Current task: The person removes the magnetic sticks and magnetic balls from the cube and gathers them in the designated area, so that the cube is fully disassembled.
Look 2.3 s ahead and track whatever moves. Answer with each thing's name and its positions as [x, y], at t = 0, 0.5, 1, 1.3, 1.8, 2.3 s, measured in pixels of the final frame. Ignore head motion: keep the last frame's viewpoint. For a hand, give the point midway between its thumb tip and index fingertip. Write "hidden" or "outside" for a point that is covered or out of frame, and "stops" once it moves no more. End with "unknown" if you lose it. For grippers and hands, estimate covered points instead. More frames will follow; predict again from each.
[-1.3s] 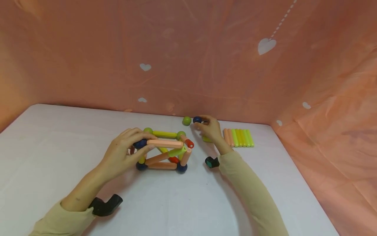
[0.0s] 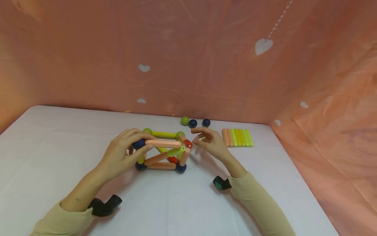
short red magnetic stick: [188, 144] [187, 144] [200, 136] [206, 139] [209, 144] [207, 143]
right hand: [190, 136] [184, 144] [195, 138] [206, 142] [210, 145] [208, 140]

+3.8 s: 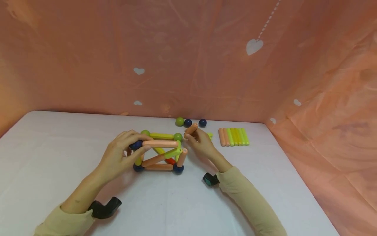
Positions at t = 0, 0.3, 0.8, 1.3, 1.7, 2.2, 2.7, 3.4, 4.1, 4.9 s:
long peach magnetic stick: [191, 129] [202, 133] [226, 136] [240, 133] [249, 133] [248, 135] stops
right hand: [183, 135] [195, 139] [223, 139] [239, 136] [249, 134] [249, 137] [242, 132] [205, 139] [185, 158] [178, 162]

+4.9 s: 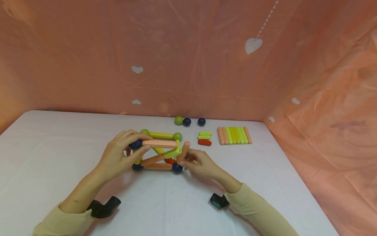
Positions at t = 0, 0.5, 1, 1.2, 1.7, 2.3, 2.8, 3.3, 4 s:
long peach magnetic stick: [183, 153] [197, 146] [224, 148] [232, 146] [248, 142] [257, 135] [251, 134] stops
right hand: [177, 161] [190, 156] [221, 153] [229, 151] [244, 147] [254, 141] [253, 137] [223, 129] [195, 141]

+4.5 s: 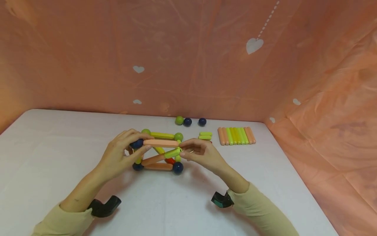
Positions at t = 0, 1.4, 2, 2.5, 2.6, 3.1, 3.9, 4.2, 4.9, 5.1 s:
short lime green magnetic stick: [173, 153] [204, 147] stops
long peach magnetic stick: [161, 143] [160, 143] [161, 143] [162, 143] [162, 143] [162, 147] [193, 150] [213, 151] [228, 156] [227, 159]
left hand: [148, 144] [148, 144] [148, 145] [149, 143] [149, 143] [142, 141] stops
right hand: [178, 151] [206, 147] [208, 145] [176, 142] [172, 144] [159, 148] [189, 150] [208, 150] [226, 156] [225, 158]

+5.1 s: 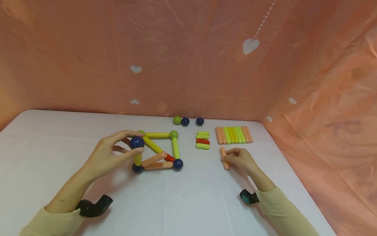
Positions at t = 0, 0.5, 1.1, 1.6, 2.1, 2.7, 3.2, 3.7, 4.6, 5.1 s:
long peach magnetic stick: [154, 159] [154, 159] [154, 159] [155, 159] [171, 156] [207, 149] [225, 147] [237, 151] [229, 158] [229, 158]
left hand: [140, 143] [137, 137] [136, 136] [139, 140] [140, 140] [141, 140] [141, 140] [140, 140] [141, 140] [138, 136]
right hand: [222, 157] [214, 149] [171, 156] [158, 158] [174, 155] [209, 149] [227, 147] [239, 151] [232, 156] [203, 151]

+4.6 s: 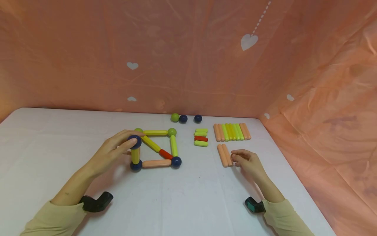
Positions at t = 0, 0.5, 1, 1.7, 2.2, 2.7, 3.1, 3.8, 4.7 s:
magnetic stick and ball cube frame: [155, 148] [155, 148] [155, 148] [154, 148] [151, 147] stops
dark blue magnetic ball: [134, 142] [133, 143] [133, 143] [138, 146] [156, 146] [170, 142] [172, 142] [172, 140] [184, 130]
right hand: [230, 153] [202, 149] [176, 158] [174, 153] [172, 139] [166, 132] [165, 129] [160, 144] [176, 126]

